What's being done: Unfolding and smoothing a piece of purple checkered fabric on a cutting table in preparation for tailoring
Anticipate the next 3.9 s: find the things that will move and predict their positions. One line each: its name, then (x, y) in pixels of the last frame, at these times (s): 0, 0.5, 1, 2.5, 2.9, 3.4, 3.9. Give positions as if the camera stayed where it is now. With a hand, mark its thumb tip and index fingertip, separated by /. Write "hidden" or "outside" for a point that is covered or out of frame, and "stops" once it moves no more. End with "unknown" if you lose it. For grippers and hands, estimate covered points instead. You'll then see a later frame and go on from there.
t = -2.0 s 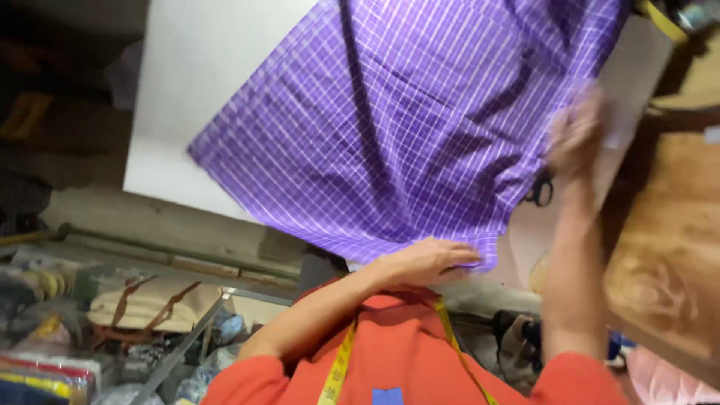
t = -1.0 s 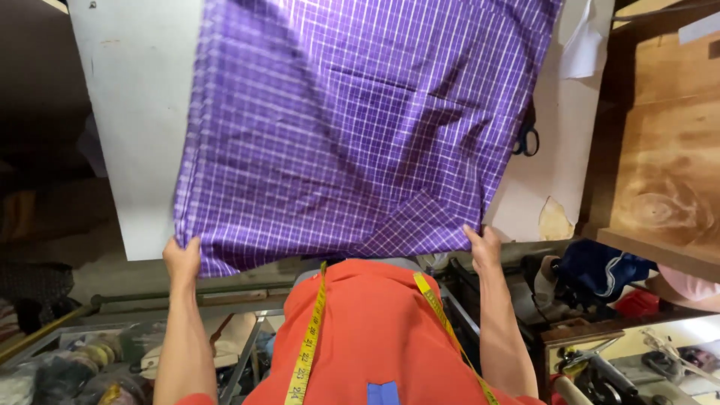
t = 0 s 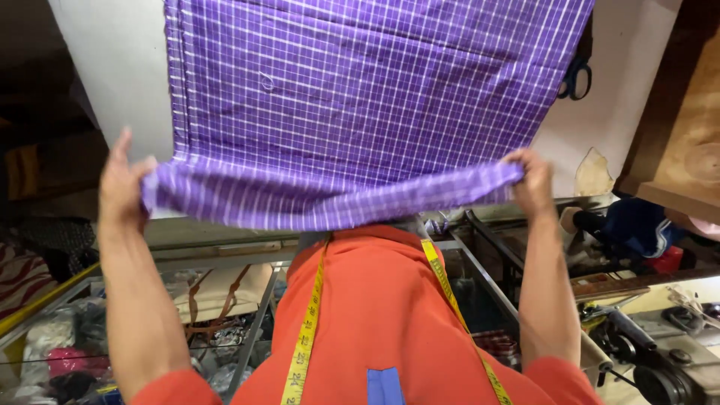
purple checkered fabric: (371, 73) (350, 28) (342, 18) (343, 21) (346, 16) (342, 17) (340, 21)
left hand: (162, 168)/(126, 134) (141, 24)/(154, 24) (143, 13)/(149, 3) (159, 3)/outside outside outside outside
right hand: (503, 165)/(499, 169) (514, 88)/(529, 106) (516, 90)/(530, 112) (513, 99)/(522, 115) (513, 98)/(522, 115) (516, 92)/(524, 114) (516, 89)/(525, 110)

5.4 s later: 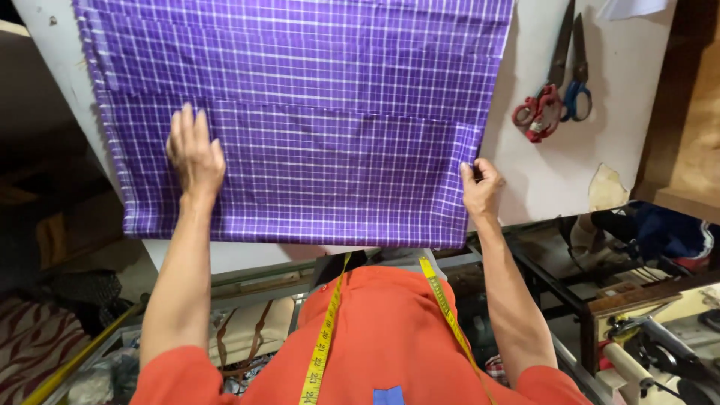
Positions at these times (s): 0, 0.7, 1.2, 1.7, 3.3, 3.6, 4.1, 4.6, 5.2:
purple checkered fabric: (298, 96) (301, 107) (303, 106) (303, 108) (316, 105) (308, 103) (301, 108) stops
left hand: (214, 141)/(199, 115) (214, 131)/(207, 119) (197, 128)/(204, 121) (203, 125)/(198, 123) (143, 94)/(122, 83) (238, 141)/(199, 116) (224, 154)/(177, 137) (147, 203)/(115, 206) (148, 139)/(123, 118)
right hand: (463, 164)/(466, 168) (469, 162)/(475, 177) (476, 152)/(484, 169) (470, 153)/(478, 162) (419, 167)/(443, 136) (419, 162)/(442, 132) (411, 173)/(436, 140) (412, 174)/(441, 138) (447, 141)/(468, 117)

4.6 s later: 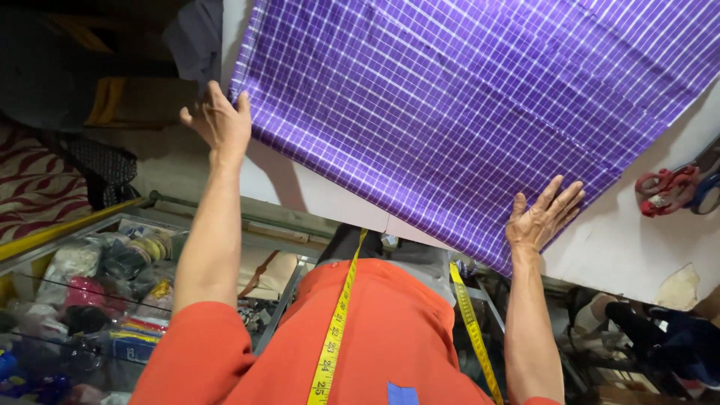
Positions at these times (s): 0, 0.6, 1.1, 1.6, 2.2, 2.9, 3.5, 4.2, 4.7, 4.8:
purple checkered fabric: (456, 81) (457, 80) (447, 78) (450, 82) (444, 81) (444, 82) (464, 69) (481, 72) (455, 81) (456, 81)
left hand: (246, 95)/(216, 81) (290, 33)/outside (300, 12)/(306, 2) (295, 14)/(301, 0) (297, 5)/outside outside outside outside (388, 78)/(377, 32) (388, 88)/(373, 38)
right hand: (518, 194)/(562, 175) (575, 181)/(605, 168) (584, 192)/(608, 190) (599, 192)/(603, 199) (592, 188)/(595, 192) (597, 189)/(600, 195) (635, 183)/(636, 190) (627, 182)/(645, 182) (501, 190)/(542, 168) (496, 196)/(540, 175)

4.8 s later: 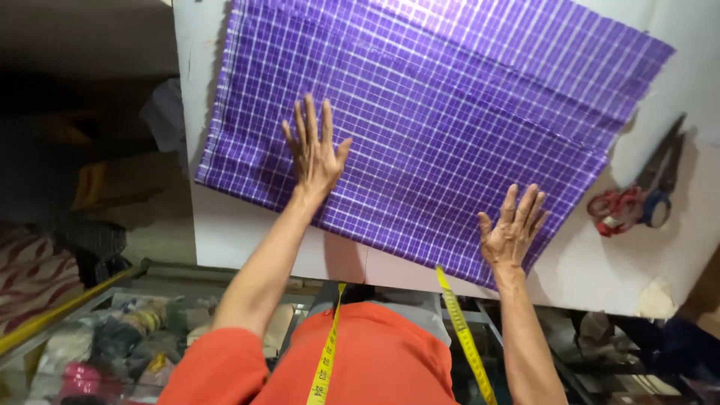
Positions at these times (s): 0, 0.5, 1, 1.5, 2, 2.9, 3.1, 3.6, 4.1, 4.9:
purple checkered fabric: (411, 121) (405, 115) (415, 122) (415, 122) (415, 122) (415, 122) (415, 122) (415, 122) (415, 122) (399, 100)
left hand: (352, 141)/(328, 103) (353, 176)/(333, 145) (463, 250)/(466, 226) (515, 256)/(521, 237) (505, 260)/(501, 239) (447, 244)/(444, 226) (450, 243)/(446, 225) (447, 248)/(444, 230) (471, 221)/(474, 208) (566, 160)/(580, 149)
right hand: (479, 214)/(513, 185) (502, 246)/(535, 225) (591, 253)/(603, 247) outside outside outside outside outside outside (621, 169)/(616, 171)

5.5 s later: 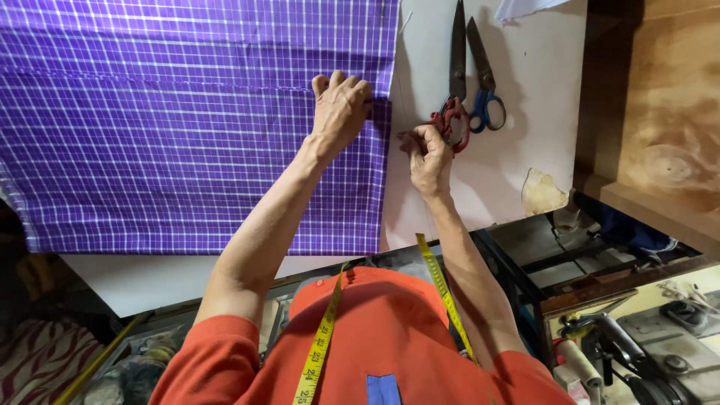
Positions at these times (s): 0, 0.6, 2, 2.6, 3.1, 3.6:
left hand: (364, 101)/(364, 102) (357, 99)/(372, 93) (369, 118)/(371, 108) stops
right hand: (407, 136)/(405, 138) (395, 131)/(385, 128) (381, 112)/(381, 111) (381, 114)/(381, 113) (386, 118)/(383, 112) (389, 120)/(390, 117)

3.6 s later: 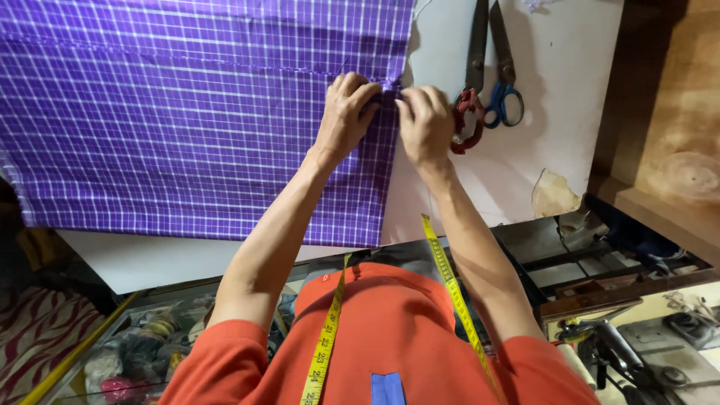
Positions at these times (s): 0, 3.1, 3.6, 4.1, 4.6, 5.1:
purple checkered fabric: (197, 90) (171, 111) (172, 110) (201, 119) (280, 157) (289, 183)
left hand: (377, 103)/(379, 91) (356, 248)/(354, 243) (356, 248)/(356, 245) (365, 236)/(355, 231) (368, 242)/(367, 247) (366, 249)/(367, 250)

